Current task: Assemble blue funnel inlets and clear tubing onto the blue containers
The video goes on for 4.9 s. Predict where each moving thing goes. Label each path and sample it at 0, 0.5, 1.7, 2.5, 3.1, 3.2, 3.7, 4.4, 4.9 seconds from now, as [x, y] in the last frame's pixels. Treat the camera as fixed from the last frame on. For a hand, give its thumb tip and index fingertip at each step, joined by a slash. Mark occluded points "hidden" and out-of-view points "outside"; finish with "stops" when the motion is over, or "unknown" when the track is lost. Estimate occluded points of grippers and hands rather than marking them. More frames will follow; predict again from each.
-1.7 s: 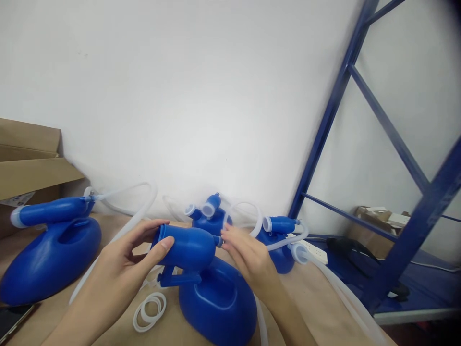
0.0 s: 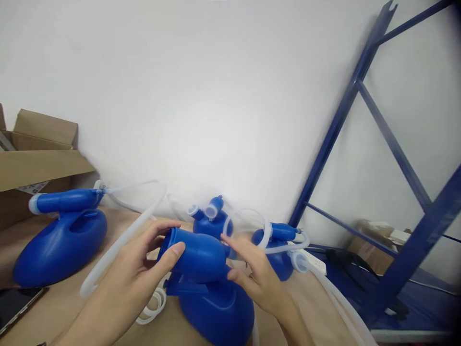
blue funnel inlet: [199, 259] [196, 236] [115, 317] [115, 317] [115, 317] [115, 317] [115, 317] [115, 317] [128, 297]
blue container with handle: [218, 308] [218, 308] [220, 292] [220, 292] [220, 292] [221, 292] [219, 291] [219, 294] [203, 296]
white plastic ring: [154, 302] [154, 302] [159, 301] [169, 278] [185, 250] [186, 252] [185, 262] [187, 264] [187, 256]
white plastic ring: [146, 311] [146, 311] [146, 311] [146, 311] [146, 311] [146, 311] [146, 311] [146, 311] [140, 326]
left hand: [185, 239]/[182, 227] [184, 242]/[173, 224] [146, 313]/[160, 308] [169, 295]/[172, 278] [194, 254]/[197, 243] [194, 257]/[197, 244] [196, 264]/[195, 255] [193, 270]/[198, 243] [133, 314]/[141, 290]
right hand: [221, 265]/[219, 233] [238, 237]/[256, 258] [227, 276]/[216, 262] [225, 277]/[220, 260] [228, 282]/[223, 259] [230, 278]/[224, 260] [232, 278]/[225, 263] [233, 276]/[230, 265] outside/[138, 326]

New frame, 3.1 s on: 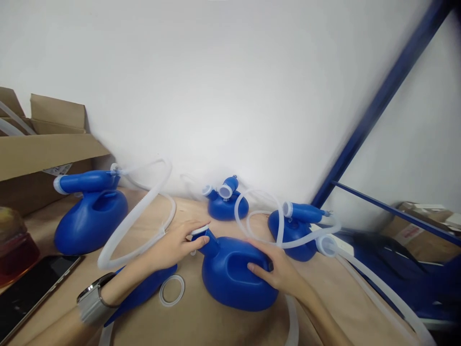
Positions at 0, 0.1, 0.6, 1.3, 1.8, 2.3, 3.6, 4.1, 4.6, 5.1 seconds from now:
blue funnel inlet: [142, 288] [142, 288] [142, 288] [142, 288] [144, 273] [160, 237] [150, 273] [175, 288] stops
blue container with handle: [238, 273] [239, 273] [238, 273] [237, 274] [220, 282] [220, 282] [237, 277] [240, 272] [239, 271] [237, 275]
white plastic ring: [200, 231] [201, 232] [200, 242] [202, 243] [203, 235] stops
white plastic ring: [171, 290] [171, 290] [171, 290] [171, 290] [164, 295] [225, 237] [181, 277] [200, 286] stops
left hand: [209, 235]/[212, 223] [209, 237]/[212, 224] [212, 244]/[211, 235] [209, 250]/[213, 224] [155, 284]/[160, 264] [166, 252]/[194, 212] [153, 282]/[158, 267] [187, 254]/[193, 248] [168, 224]/[176, 207] [202, 249]/[211, 213]
right hand: [246, 263]/[240, 240] [248, 259]/[241, 240] [250, 259]/[242, 243] [251, 257]/[248, 246] [161, 321]/[162, 293] [237, 224]/[231, 236] [220, 252]/[220, 235] [236, 252]/[237, 240] stops

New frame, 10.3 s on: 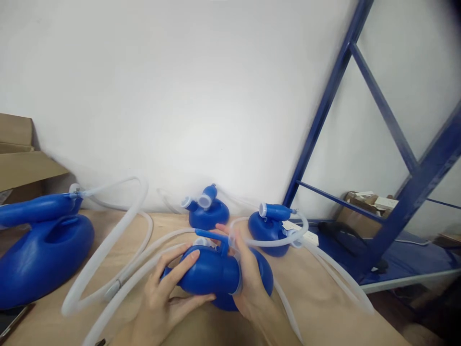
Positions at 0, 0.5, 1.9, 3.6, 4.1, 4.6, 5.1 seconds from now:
blue funnel inlet: [205, 270] [201, 260] [197, 259] [233, 245] [234, 234] [229, 230] [251, 217]
white plastic ring: [239, 275] [232, 272] hidden hidden hidden [247, 233] [264, 227]
translucent tube with cap: [137, 279] [137, 279] [137, 279] [137, 279] [126, 298] [137, 293] [157, 284]
clear plastic lid: [241, 273] [236, 270] hidden hidden hidden [247, 231] [275, 217]
left hand: [205, 291]/[197, 257] [204, 273]/[195, 237] [191, 268]/[196, 250] [199, 301]/[212, 264] [117, 280]/[128, 269] unknown
right hand: [236, 222]/[217, 225] [229, 228]/[223, 226] [221, 241]/[221, 227] [250, 216]/[250, 212] [248, 215]/[246, 216] [234, 230]/[238, 220] [267, 212]/[260, 206]

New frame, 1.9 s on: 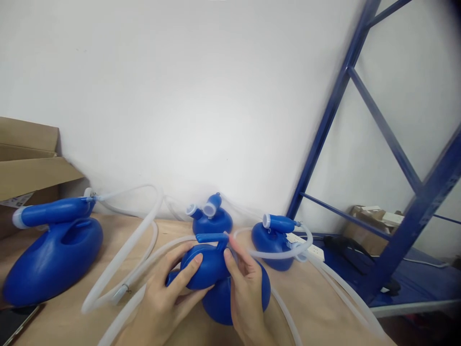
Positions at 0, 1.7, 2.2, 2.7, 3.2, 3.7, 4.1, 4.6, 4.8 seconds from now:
blue funnel inlet: [206, 265] [239, 253] [239, 243] [233, 238] [255, 227] [257, 233] [258, 240] [271, 249] [266, 248]
white plastic ring: hidden hidden hidden [252, 243] [268, 238] [288, 232] [291, 239] [305, 239] [307, 242]
translucent tube with cap: [130, 309] [130, 309] [133, 302] [147, 295] [169, 283] [155, 295] [147, 240] [162, 242] [161, 244]
clear plastic lid: hidden hidden hidden [251, 242] [279, 228] [292, 231] [294, 236] [308, 238] [294, 233]
left hand: [198, 275]/[204, 256] [204, 309]/[218, 271] [125, 285]/[134, 274] unknown
right hand: [227, 250]/[227, 236] [255, 226]/[254, 223] [253, 225]/[251, 226] [239, 239]/[242, 230] [271, 223]/[264, 217] [279, 226]/[274, 213] [277, 236]/[276, 220] [288, 233]/[280, 221] [281, 227]/[275, 226]

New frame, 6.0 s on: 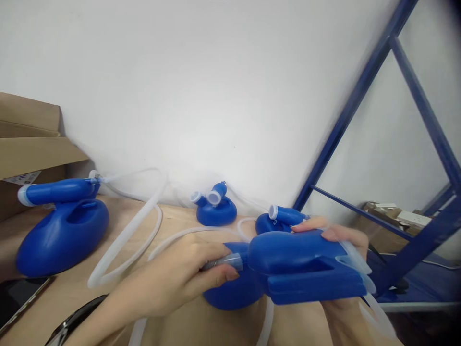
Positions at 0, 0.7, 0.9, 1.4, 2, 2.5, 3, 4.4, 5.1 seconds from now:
blue funnel inlet: [303, 264] [291, 257] [287, 258] [287, 221] [276, 231] [281, 232] [293, 239] [277, 245] [276, 241]
white plastic ring: [355, 264] [340, 250] [336, 255] [323, 230] [320, 238] [329, 242] [352, 253] [333, 263] [329, 254]
translucent tube with cap: [173, 238] [175, 225] [170, 227] [194, 195] [187, 206] [187, 207] [187, 207] [176, 209] [177, 207]
clear plastic lid: [360, 263] [345, 250] [341, 255] [327, 229] [325, 236] [334, 242] [357, 253] [337, 264] [334, 254]
left hand: [237, 265]/[221, 280] [242, 266]/[232, 272] [241, 262]/[242, 258] [225, 232]/[226, 217] [225, 229]/[225, 259] [235, 231]/[233, 252] [233, 240]/[233, 263] [231, 240]/[219, 281] [231, 235]/[219, 273]
right hand: [329, 272]/[320, 236] [315, 268]/[309, 231] [305, 263]/[305, 230] [310, 217]/[299, 208] [298, 231]/[298, 214] [301, 238]/[309, 216] [320, 248]/[328, 222] [293, 259]/[312, 237] [294, 253]/[308, 231]

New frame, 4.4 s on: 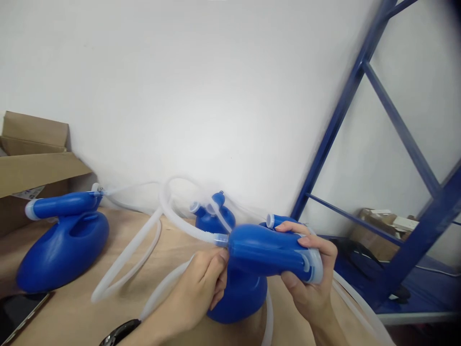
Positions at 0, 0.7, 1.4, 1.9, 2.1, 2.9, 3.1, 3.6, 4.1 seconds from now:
blue funnel inlet: [268, 251] [268, 247] [265, 239] [261, 247] [262, 265] [257, 306] [238, 287] [248, 249] [249, 225]
blue container with handle: [238, 290] [238, 290] [238, 290] [238, 290] [238, 290] [235, 301] [232, 302] [243, 262] [242, 239]
white plastic ring: hidden hidden hidden hidden hidden [186, 326] [187, 330] [214, 245] [224, 224]
white plastic ring: [315, 265] [313, 258] [303, 243] [292, 243] [299, 267] [264, 308] [256, 318] [253, 269] [255, 237]
translucent tube with cap: [176, 220] [178, 217] [178, 213] [164, 232] [164, 229] [171, 228] [182, 256] [168, 319] [200, 299]
clear plastic lid: [318, 265] [317, 258] [307, 242] [296, 242] [304, 266] [267, 310] [258, 320] [253, 271] [256, 239]
left hand: [227, 248]/[217, 288] [227, 243]/[217, 280] [221, 242]/[222, 279] [218, 247]/[232, 237] [216, 257]/[227, 238] [244, 260]/[219, 275] [232, 242]/[210, 254] [188, 252]/[205, 246] [85, 228]/[68, 216]
right hand: [282, 263]/[298, 243] [284, 258]/[295, 237] [282, 240]/[283, 224] [280, 233]/[271, 227] [292, 250]/[266, 248] [249, 283]/[243, 266] [251, 282]/[242, 268] [264, 258]/[258, 245] [258, 232]/[262, 224]

